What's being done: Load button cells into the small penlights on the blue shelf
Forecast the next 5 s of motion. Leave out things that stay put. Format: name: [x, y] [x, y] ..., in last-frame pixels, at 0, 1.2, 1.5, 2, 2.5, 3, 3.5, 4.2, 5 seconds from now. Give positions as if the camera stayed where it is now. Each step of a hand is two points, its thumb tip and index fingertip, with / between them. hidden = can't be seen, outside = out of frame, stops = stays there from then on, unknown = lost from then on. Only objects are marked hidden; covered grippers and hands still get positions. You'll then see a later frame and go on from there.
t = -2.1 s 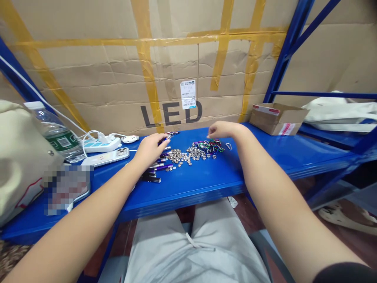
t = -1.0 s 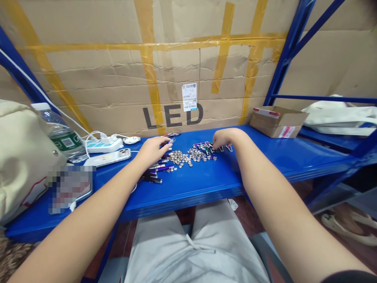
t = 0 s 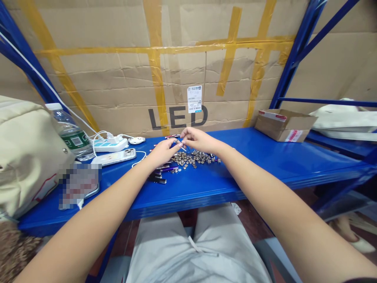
blue penlight: [176, 143] [175, 138] [173, 138] [171, 137] [171, 137] hidden hidden hidden hidden
blue carabiner clip: [182, 143] [178, 137] [179, 135] [181, 135] [181, 135] hidden hidden hidden hidden
red penlight: hidden hidden hidden [164, 139] [159, 138] [169, 142] [171, 144] [174, 146] [175, 145]
left hand: [182, 143]/[181, 147] [175, 146]/[176, 140] [174, 145]/[174, 145] [164, 143]/[164, 144] [159, 143]/[161, 143] [169, 148]/[171, 144] [172, 150]/[173, 147] [173, 152]/[175, 149] [174, 151]/[177, 147]
right hand: [183, 141]/[182, 138] [179, 142]/[181, 143] [191, 134]/[191, 131] [194, 140]/[193, 139] [189, 152]/[186, 151] [186, 153]/[183, 153] [188, 152]/[183, 152] [187, 150]/[184, 151] [182, 142]/[179, 144]

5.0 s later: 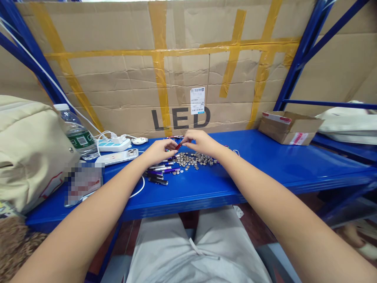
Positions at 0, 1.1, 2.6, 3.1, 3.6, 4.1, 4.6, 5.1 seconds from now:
right hand: [184, 143]/[182, 146] [184, 148]/[180, 147] [182, 144]/[181, 145] [190, 155]/[188, 156] [188, 156]/[185, 156] [183, 147]/[182, 145] [199, 154]/[198, 153] [197, 150]/[196, 152]

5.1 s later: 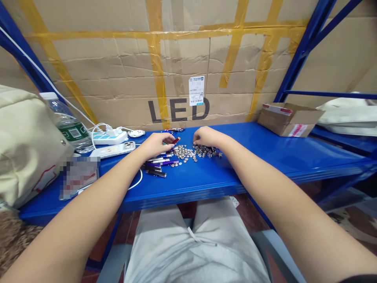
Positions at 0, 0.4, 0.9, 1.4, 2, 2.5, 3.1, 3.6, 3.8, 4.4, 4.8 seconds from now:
silver penlight end cap: [194, 143] [182, 134] [182, 131] [181, 133] [181, 135] [181, 138] [180, 134] [180, 131] [180, 131] [178, 131] [178, 135]
left hand: [174, 145]/[176, 143] [176, 146]/[179, 142] [175, 137]/[179, 134] [178, 141]/[180, 136] [180, 141]/[181, 139] [176, 140]/[181, 138] [178, 139]/[180, 136] [176, 135]/[180, 131] [178, 137]/[181, 133] stops
right hand: [195, 143]/[194, 144] [181, 134]/[184, 136] [182, 129]/[186, 135] [182, 131]/[185, 134] [183, 135]/[180, 137] [182, 137]/[184, 141] [181, 134]/[184, 138] [180, 128]/[184, 138] [181, 126]/[185, 138] [179, 127]/[184, 142] [183, 126]/[187, 135]

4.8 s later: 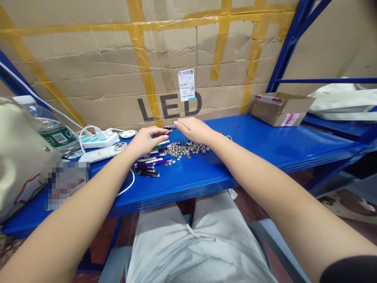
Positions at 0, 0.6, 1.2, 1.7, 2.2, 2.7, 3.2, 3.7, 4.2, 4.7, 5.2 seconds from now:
red penlight: [165, 134] [163, 133] [166, 133] [164, 133] [163, 134] [161, 130] [162, 128] [164, 134] [164, 130] [152, 137] [156, 128]
red carabiner clip: hidden hidden hidden [212, 135] [185, 126] [171, 129] [172, 127] [169, 133] [170, 130] [157, 136] [167, 127]
left hand: [170, 137]/[170, 132] [169, 135]/[171, 132] [170, 136]/[170, 133] [168, 139]/[167, 136] [168, 138]/[170, 136] [169, 129]/[167, 135] [166, 132]/[165, 132] [169, 136]/[168, 128] [169, 134]/[168, 127] [156, 135]/[158, 130] [152, 141]/[154, 138]
right hand: [173, 123]/[179, 133] [171, 128]/[174, 134] [187, 118]/[190, 126] [210, 136]/[211, 136] [183, 128]/[183, 126] [168, 130]/[171, 134] [174, 132]/[176, 134] [171, 136]/[174, 141] [172, 134]/[174, 140] [178, 131]/[180, 133] [182, 138]/[180, 137]

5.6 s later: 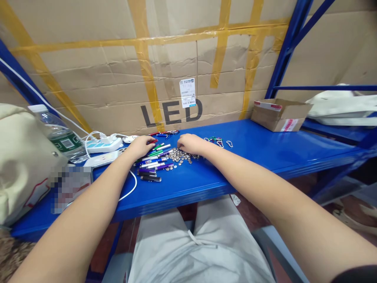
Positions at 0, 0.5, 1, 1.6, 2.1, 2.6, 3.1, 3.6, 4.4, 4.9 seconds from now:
green penlight: [151, 145] [162, 141] stops
left hand: [155, 144]/[158, 142] [167, 144]/[169, 141] [169, 146]/[171, 143] [169, 147]/[171, 143] [169, 147]/[171, 143] [169, 147]/[172, 144] [170, 147]/[173, 141] [170, 147]/[172, 136] stops
right hand: [182, 147]/[178, 149] [181, 147]/[179, 147] [181, 145]/[180, 145] [180, 149]/[178, 149] [183, 150]/[183, 151] [185, 151]/[182, 151] [173, 140]/[170, 139] [172, 141]/[170, 138] [181, 145]/[182, 145] [172, 140]/[169, 140]

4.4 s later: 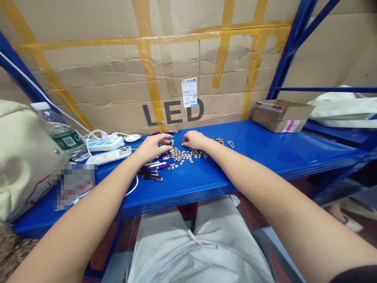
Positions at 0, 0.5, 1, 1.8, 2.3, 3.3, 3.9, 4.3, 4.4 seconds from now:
right hand: [182, 145]/[183, 144] [173, 140]/[171, 139] [177, 145]/[175, 144] [175, 148]/[173, 148] [178, 146]/[172, 149] [184, 149]/[180, 151] [187, 147]/[184, 149] [186, 150]/[183, 151] [183, 147]/[182, 146]

